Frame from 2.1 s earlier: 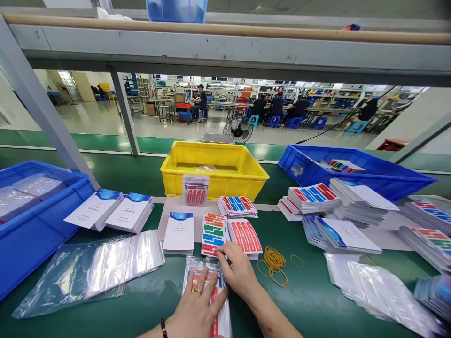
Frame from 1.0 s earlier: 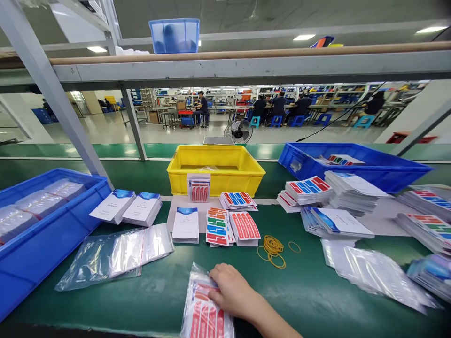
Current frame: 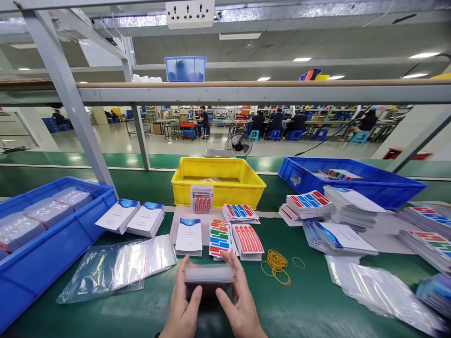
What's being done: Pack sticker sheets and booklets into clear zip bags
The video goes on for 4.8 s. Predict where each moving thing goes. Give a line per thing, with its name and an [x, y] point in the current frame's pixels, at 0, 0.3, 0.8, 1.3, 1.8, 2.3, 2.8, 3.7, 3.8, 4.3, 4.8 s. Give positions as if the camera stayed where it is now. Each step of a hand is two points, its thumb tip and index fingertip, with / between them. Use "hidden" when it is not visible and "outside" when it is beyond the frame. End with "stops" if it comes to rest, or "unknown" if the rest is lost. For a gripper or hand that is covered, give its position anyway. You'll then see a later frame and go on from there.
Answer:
stack of filled zip bags: [209, 279] [209, 277] [212, 209] [202, 202] [202, 199] [199, 202] stops
clear zip bag: hidden hidden hidden hidden hidden hidden [155, 253] [199, 292] [195, 279] [192, 271] [194, 276]
left hand: [194, 283]/[185, 259] [195, 286]/[188, 260] [198, 215]/[200, 207] [196, 201]/[191, 193] [198, 198]/[195, 192] [191, 197]/[188, 191] [166, 241]/[166, 247] [211, 250]/[210, 265] [213, 250]/[210, 265] [214, 259]/[208, 273] [212, 262]/[207, 271]
right hand: [220, 287]/[229, 255] [218, 289]/[218, 261] [217, 216]/[215, 214] [209, 203]/[212, 200] [205, 202]/[207, 194] [207, 202]/[213, 194] [215, 242]/[212, 237] [213, 266]/[203, 256] [212, 265]/[204, 255] [214, 272]/[213, 276] [214, 271]/[217, 277]

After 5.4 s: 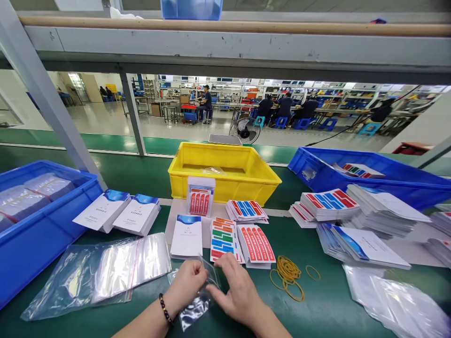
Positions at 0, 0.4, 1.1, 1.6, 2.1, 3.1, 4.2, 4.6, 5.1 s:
clear zip bag: [192, 296] [209, 312] [218, 317] [238, 306] stops
white and blue booklet: [187, 235] [187, 235] [187, 235] [210, 269] [225, 313] hidden hidden hidden hidden
multicolored sticker sheet: [223, 239] [223, 239] [223, 239] [223, 239] [223, 239] [213, 284] [214, 287] [212, 281] [203, 279]
red sticker sheet: [256, 242] [256, 242] [256, 242] [256, 242] [256, 242] [256, 242] [254, 239] [253, 240] [213, 269]
left hand: [207, 272]/[199, 280] [212, 282]/[215, 281] [216, 315]/[219, 324] [199, 256]/[223, 272] [219, 314]/[224, 322] [209, 261]/[217, 268] [211, 263]/[216, 271] [209, 258]/[215, 266] [209, 256]/[217, 267]
right hand: [215, 280]/[214, 272] [225, 285]/[221, 294] [196, 261]/[187, 249] [230, 280]/[217, 278] [229, 265]/[220, 245] [248, 253]/[246, 252] [252, 245]/[256, 254] [255, 254]/[246, 248] [206, 294]/[200, 289]

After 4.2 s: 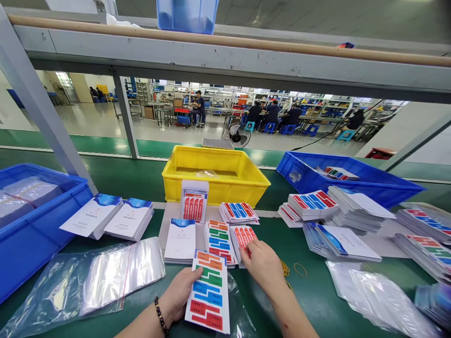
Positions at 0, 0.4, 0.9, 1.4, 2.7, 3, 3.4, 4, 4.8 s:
clear zip bag: [234, 310] [234, 310] [234, 310] hidden [209, 313] [209, 313] [209, 315] [211, 318] [211, 318]
multicolored sticker sheet: [209, 290] [207, 284] [198, 283] [206, 292] [210, 292] [210, 292] [211, 292] hidden hidden
red sticker sheet: [246, 240] [246, 241] [207, 271] [210, 290] [210, 321] stops
left hand: [206, 266]/[210, 274] [203, 261]/[209, 269] [203, 259]/[211, 269] [214, 277]/[214, 278] [210, 277]/[206, 272] [209, 274]/[201, 280] [211, 279]/[205, 284] [215, 301]/[224, 284] [199, 303]/[202, 299]
right hand: [245, 246]/[248, 255] [247, 255]/[239, 249] [200, 297]/[195, 293] [225, 263]/[219, 255] [218, 286]/[211, 278] [217, 282]/[214, 275] [212, 279]/[215, 284] [225, 260]/[220, 259] [223, 266]/[218, 267]

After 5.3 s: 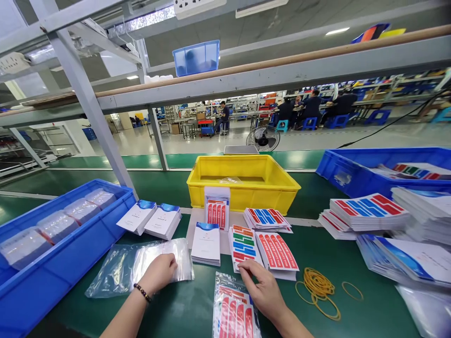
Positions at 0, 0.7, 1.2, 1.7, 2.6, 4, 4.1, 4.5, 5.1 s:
clear zip bag: [168, 260] [215, 290] [213, 282] [223, 293] [228, 304] [253, 300] stops
white and blue booklet: [206, 241] [206, 241] [206, 241] [206, 241] [206, 241] [238, 297] [238, 288] hidden hidden
multicolored sticker sheet: [244, 246] [244, 246] [244, 246] [244, 246] [244, 246] [242, 243] [239, 237] [227, 272] [232, 282]
left hand: [175, 262]/[175, 270] [231, 264]/[229, 278] [232, 280]/[227, 288] [223, 264]/[222, 273] [235, 303]/[238, 312] [229, 271]/[238, 280] [226, 262]/[237, 271] [225, 258]/[233, 264] [229, 263]/[235, 270]
right hand: [241, 269]/[237, 271] [235, 280]/[225, 266] [236, 275]/[244, 291] [238, 279]/[232, 279] [211, 261]/[203, 245] [245, 239]/[244, 243] [243, 245]/[239, 245] [227, 285]/[224, 286] [266, 261]/[276, 257]

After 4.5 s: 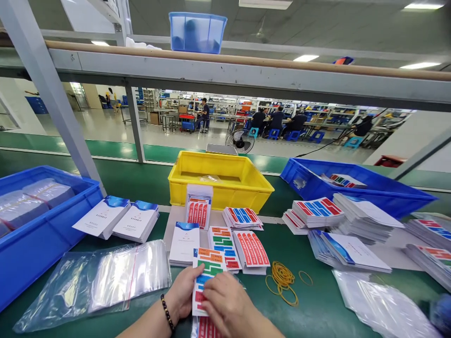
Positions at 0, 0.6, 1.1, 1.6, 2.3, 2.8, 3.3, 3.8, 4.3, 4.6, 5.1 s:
clear zip bag: [243, 313] [243, 313] [243, 313] [243, 313] [243, 313] [243, 313] [243, 313] [224, 309] [223, 314] [220, 315] [211, 311]
multicolored sticker sheet: [209, 277] [212, 286] [212, 287] [207, 292] [212, 289] [213, 291] [216, 294] [237, 249] [228, 259] [229, 269] hidden
red sticker sheet: [252, 249] [252, 249] [251, 244] [218, 260] [214, 273] [216, 278] [218, 281] [241, 245] [232, 253] [232, 261] [209, 317]
left hand: [207, 262]/[214, 267] [210, 266]/[215, 273] [211, 267]/[214, 272] [204, 257]/[214, 265] [213, 270]/[216, 271] [221, 281]/[223, 282] [223, 285]/[223, 284] [215, 294]/[218, 304] [214, 295]/[219, 300] [212, 285]/[215, 290] [211, 273]/[210, 278]
right hand: [210, 293]/[206, 294] [244, 260]/[253, 256] [254, 255]/[254, 260] [224, 280]/[216, 275] [229, 262]/[226, 267] [226, 264]/[231, 276] [228, 265]/[230, 260] [255, 245]/[256, 244] [248, 249]/[246, 245] [243, 251]/[243, 249] [222, 281]/[220, 286]

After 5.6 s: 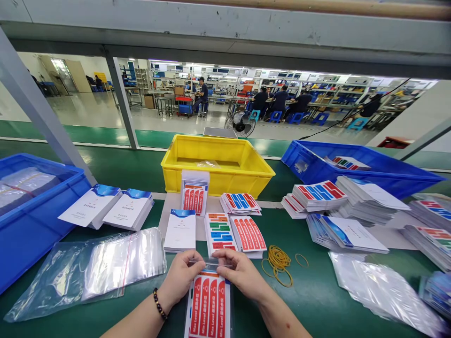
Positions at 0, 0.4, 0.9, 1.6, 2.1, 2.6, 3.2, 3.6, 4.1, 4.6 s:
clear zip bag: hidden hidden hidden hidden hidden [133, 258] [133, 258] [132, 262] [204, 289] [207, 287]
left hand: [209, 263]/[201, 268] [211, 268]/[206, 273] [203, 269]/[206, 267] [206, 269]/[205, 274] [205, 268]/[208, 256] outside/[240, 290] [160, 255]/[155, 263] [142, 254]/[140, 264] [209, 263]/[202, 276] [210, 260]/[203, 271]
right hand: [217, 270]/[212, 260] [212, 268]/[214, 273] [214, 268]/[215, 273] [213, 269]/[213, 274] [217, 259]/[215, 257] [228, 252]/[224, 250] [227, 256]/[223, 258] [223, 258]/[220, 262] [213, 264]/[204, 251] [208, 271]/[208, 272]

